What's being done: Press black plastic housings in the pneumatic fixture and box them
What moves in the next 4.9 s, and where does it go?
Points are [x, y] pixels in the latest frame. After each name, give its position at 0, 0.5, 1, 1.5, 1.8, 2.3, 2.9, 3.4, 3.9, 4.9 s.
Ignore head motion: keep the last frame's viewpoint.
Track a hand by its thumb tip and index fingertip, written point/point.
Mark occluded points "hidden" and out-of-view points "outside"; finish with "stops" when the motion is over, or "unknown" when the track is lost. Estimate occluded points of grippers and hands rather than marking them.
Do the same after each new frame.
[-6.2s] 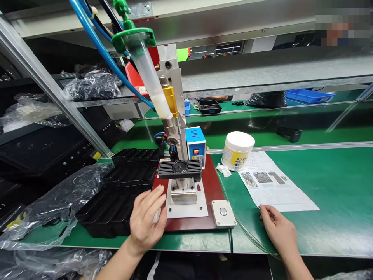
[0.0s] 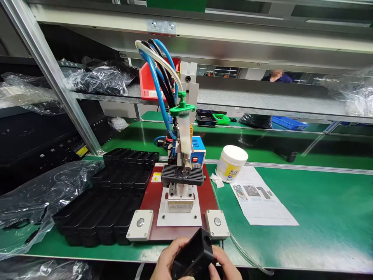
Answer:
black ribbed L-shaped plastic bracket: [182, 174] [182, 174] [182, 174] [181, 176] [180, 177] [178, 178] [178, 176] [182, 181] [182, 199] [146, 276]
black hollow plastic housing: [194, 256] [197, 265] [184, 199] [182, 169] [182, 170] [180, 170] [181, 170] [182, 171] [183, 178] [121, 250]
left hand: [191, 278]/[194, 244] [198, 274]/[199, 250] [171, 215]/[165, 175] [173, 176]/[167, 148] [173, 175]/[170, 152] [171, 161]/[175, 159] [170, 163]/[175, 160] [168, 163]/[175, 161] [163, 176]/[170, 167] outside/[150, 235]

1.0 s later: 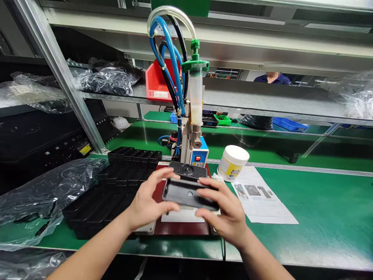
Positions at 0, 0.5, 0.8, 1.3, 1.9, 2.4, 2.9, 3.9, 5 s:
black ribbed L-shaped plastic bracket: [188, 170] [187, 172] [187, 173] [186, 175] [186, 175] [187, 177] [190, 187] [154, 251] [171, 251]
black hollow plastic housing: [190, 194] [187, 167] [187, 167] [186, 167] [186, 168] [188, 169] [190, 174] [133, 239] [148, 270]
left hand: [178, 209]/[172, 171] [179, 173]/[172, 147] [179, 172]/[175, 150] [177, 159]/[180, 157] [175, 161]/[180, 159] [174, 161]/[180, 159] [171, 172]/[177, 164] [153, 273]/[159, 226] unknown
right hand: [198, 214]/[198, 194] [193, 174]/[192, 165] [193, 173]/[191, 165] [201, 166]/[192, 163] [204, 168]/[194, 161] [204, 167]/[194, 163] [213, 177]/[202, 168] outside/[179, 234] [190, 263]/[188, 219]

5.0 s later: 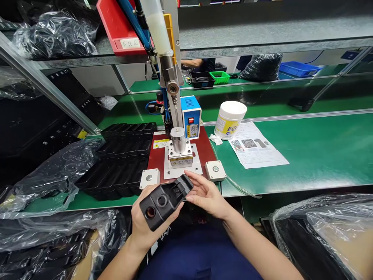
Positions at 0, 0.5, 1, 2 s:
black ribbed L-shaped plastic bracket: [171, 196] [169, 193] [172, 204] [189, 218]
black hollow plastic housing: [153, 210] [150, 200] [158, 206] [175, 221]
right hand: [188, 201]/[185, 172] [190, 203]/[185, 174] [191, 203]/[187, 173] [201, 179]/[188, 177]

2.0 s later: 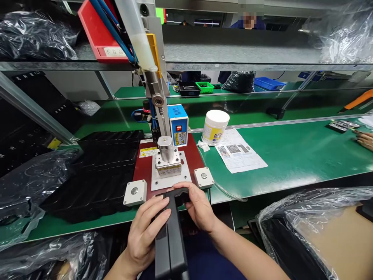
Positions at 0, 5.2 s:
left hand: [161, 225]/[169, 212] outside
right hand: [189, 188]/[175, 186] [176, 206]/[177, 206]

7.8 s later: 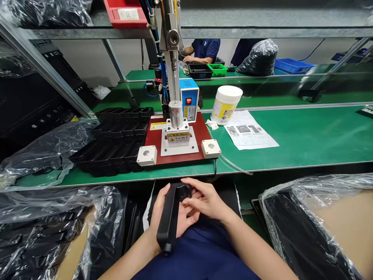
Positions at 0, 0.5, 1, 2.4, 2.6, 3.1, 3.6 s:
black ribbed L-shaped plastic bracket: [170, 215] [184, 192] [182, 192] [189, 204] [189, 204] [175, 161] [179, 105]
left hand: [173, 182]/[191, 186] [172, 210]/[173, 181] [182, 193]/[172, 177] [184, 213]/[190, 193] [183, 213]/[189, 194] [163, 165]/[164, 154] [162, 97]/[168, 96]
right hand: [184, 201]/[181, 181] [194, 203]/[193, 182] [203, 188]/[190, 187] [207, 178]/[189, 192] [205, 180]/[192, 193] [193, 170]/[193, 153] [186, 106]/[189, 97]

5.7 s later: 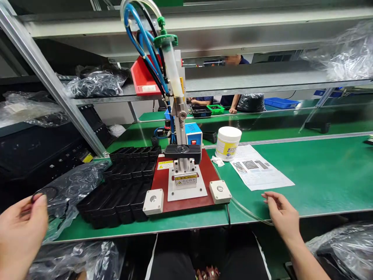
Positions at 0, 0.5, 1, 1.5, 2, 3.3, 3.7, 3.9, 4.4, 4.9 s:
right hand: [268, 197]/[265, 195] [253, 194]/[249, 193] [253, 195]/[250, 194] [252, 195]/[250, 193] [226, 198]/[226, 187] [253, 184]/[255, 194] [251, 185]/[253, 193] stops

